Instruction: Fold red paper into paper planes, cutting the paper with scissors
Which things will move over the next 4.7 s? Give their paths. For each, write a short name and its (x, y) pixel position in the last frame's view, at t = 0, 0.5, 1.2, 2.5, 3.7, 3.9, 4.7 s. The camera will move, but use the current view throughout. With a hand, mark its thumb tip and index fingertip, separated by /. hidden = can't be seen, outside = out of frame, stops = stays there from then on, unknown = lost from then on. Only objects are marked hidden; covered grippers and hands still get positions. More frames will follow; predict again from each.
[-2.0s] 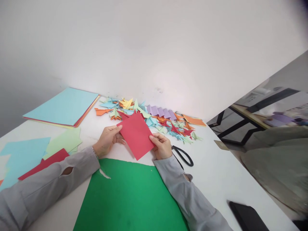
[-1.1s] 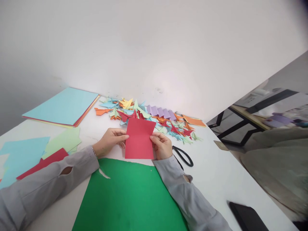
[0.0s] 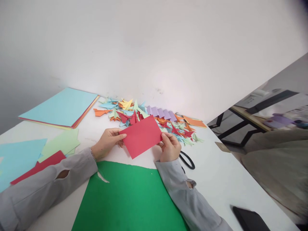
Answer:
red square paper sheet: (141, 136) (137, 140) (137, 142) (143, 145) (144, 149) stops
left hand: (128, 135)/(127, 136) (127, 134)/(126, 137) (123, 135)/(127, 135) (143, 163)/(143, 147) (142, 167)/(143, 152) stops
right hand: (162, 134)/(163, 133) (137, 156)/(135, 141) (139, 151)/(136, 154) (147, 146)/(145, 145) (153, 150)/(144, 147) (153, 150)/(144, 146) (152, 150)/(143, 144)

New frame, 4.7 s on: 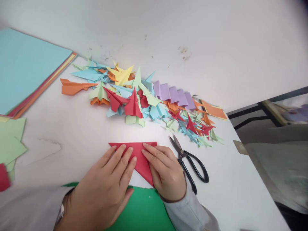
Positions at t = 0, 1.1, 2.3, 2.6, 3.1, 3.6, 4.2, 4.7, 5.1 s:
left hand: (133, 185)/(137, 159) (131, 190)/(130, 159) (131, 192)/(131, 161) (131, 191)/(130, 160) (131, 191)/(131, 161) (131, 191)/(131, 161) (131, 190)/(131, 161) (131, 190)/(127, 157) (129, 191)/(125, 155)

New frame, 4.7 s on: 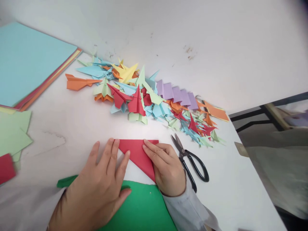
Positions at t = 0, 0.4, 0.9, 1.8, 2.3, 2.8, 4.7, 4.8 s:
red square paper sheet: (139, 155) (139, 155) (139, 155) (140, 147) (139, 146) (138, 147) (141, 156) (140, 156)
left hand: (132, 185)/(130, 153) (130, 186)/(127, 152) (127, 173)/(125, 149) (130, 161)/(125, 134) (130, 181)/(136, 151) (142, 199)/(142, 154) unknown
right hand: (153, 154)/(140, 143) (153, 154)/(141, 144) (152, 154)/(140, 143) (151, 146)/(142, 138) (149, 145)/(140, 136) (146, 144)/(139, 136) (112, 194)/(115, 164) (112, 194)/(115, 164)

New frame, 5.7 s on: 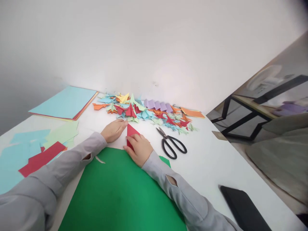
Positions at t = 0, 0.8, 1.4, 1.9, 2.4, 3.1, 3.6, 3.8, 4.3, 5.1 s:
red square paper sheet: (132, 134) (131, 134) (135, 142) (135, 138) (135, 136) (135, 138) (138, 138) (138, 136) (139, 136) (143, 136)
left hand: (127, 121)/(129, 126) (133, 132)/(129, 124) (132, 130)/(129, 123) (130, 130)/(130, 126) (143, 148)/(132, 135) (132, 123)/(128, 128) (124, 134)/(131, 130) (127, 135)/(130, 132) (136, 142)/(139, 138) (137, 139)/(140, 138)
right hand: (124, 145)/(126, 137) (124, 141)/(127, 139) (125, 159)/(125, 155) (124, 157)/(126, 143) (125, 158)/(125, 143) (123, 158)/(125, 145) (137, 151)/(133, 148) (143, 146)/(138, 145) (144, 145)/(136, 140) (145, 144)/(144, 136)

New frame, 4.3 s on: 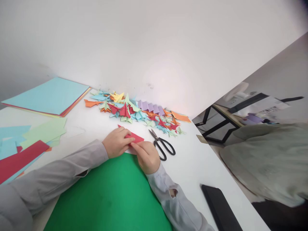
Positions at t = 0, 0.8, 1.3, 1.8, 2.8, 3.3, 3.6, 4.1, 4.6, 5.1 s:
red square paper sheet: (133, 137) (137, 138) (140, 136) (141, 136) (145, 135) (144, 135) (143, 136) (146, 142) (144, 145) (148, 143)
left hand: (129, 143)/(133, 139) (131, 140)/(133, 139) (132, 140)/(135, 138) (132, 141)/(134, 139) (132, 141)/(133, 138) (135, 140)/(129, 136) (134, 141)/(124, 136) (131, 140)/(132, 134) (129, 140)/(133, 136) (132, 141)/(133, 138)
right hand: (138, 147)/(130, 142) (138, 146)/(138, 137) (139, 144)/(139, 139) (139, 144)/(139, 141) (138, 144)/(139, 141) (138, 143)/(140, 140) (138, 143)/(151, 126) (137, 144)/(144, 136) (137, 144)/(142, 143) (137, 143)/(140, 140)

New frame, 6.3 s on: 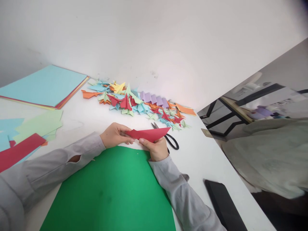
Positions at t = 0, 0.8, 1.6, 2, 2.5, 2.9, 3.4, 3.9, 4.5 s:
red square paper sheet: (149, 134) (149, 136) (149, 134) (148, 137) (144, 135) (144, 131) (142, 132) (141, 132) (138, 138)
left hand: (136, 144)/(135, 139) (136, 138)/(133, 143) (134, 124)/(132, 138) (137, 142)/(133, 143) (137, 143)/(133, 142) (137, 139)/(133, 140) (138, 137)/(135, 139) (135, 142)/(133, 141) (134, 141)/(135, 140)
right hand: (139, 139)/(141, 135) (137, 140)/(140, 134) (140, 139)/(142, 132) (136, 142)/(138, 134) (136, 142)/(136, 140) (137, 140)/(138, 139) (134, 142)/(134, 137) (134, 141)/(134, 139) (135, 142)/(134, 139)

